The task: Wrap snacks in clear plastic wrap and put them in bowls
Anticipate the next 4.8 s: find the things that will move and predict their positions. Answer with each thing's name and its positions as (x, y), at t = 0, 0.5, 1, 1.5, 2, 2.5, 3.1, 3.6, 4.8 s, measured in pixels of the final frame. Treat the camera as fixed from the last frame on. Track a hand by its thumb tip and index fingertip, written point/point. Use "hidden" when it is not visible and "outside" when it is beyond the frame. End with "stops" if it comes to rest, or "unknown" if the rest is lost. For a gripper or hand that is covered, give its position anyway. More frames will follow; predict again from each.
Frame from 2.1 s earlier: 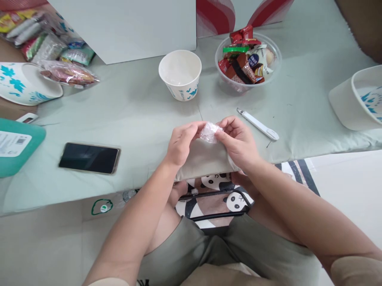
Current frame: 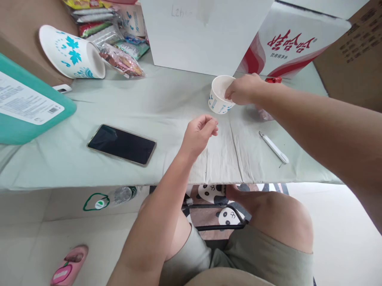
reddish snack in clear plastic wrap: (122, 61) (122, 61) (112, 62) (181, 127) (229, 137) (238, 139) (236, 137) (237, 137) (234, 131)
white utility knife: (274, 148) (274, 148) (274, 148) (274, 148) (274, 148) (274, 148) (268, 143) (267, 153) (258, 159)
left hand: (216, 120)/(216, 128) (129, 104)/(146, 128) (117, 103)/(139, 127) (103, 105)/(134, 129) (236, 138)/(232, 125) (241, 152)/(246, 129) (237, 146)/(244, 130) (238, 146)/(247, 131) (243, 135)/(239, 126)
right hand: (231, 96)/(227, 102) (165, 85)/(150, 74) (116, 75)/(104, 59) (180, 137)/(169, 127) (232, 154)/(227, 141) (267, 152)/(266, 142) (268, 149)/(265, 151) (264, 146)/(256, 153) (256, 155)/(250, 163)

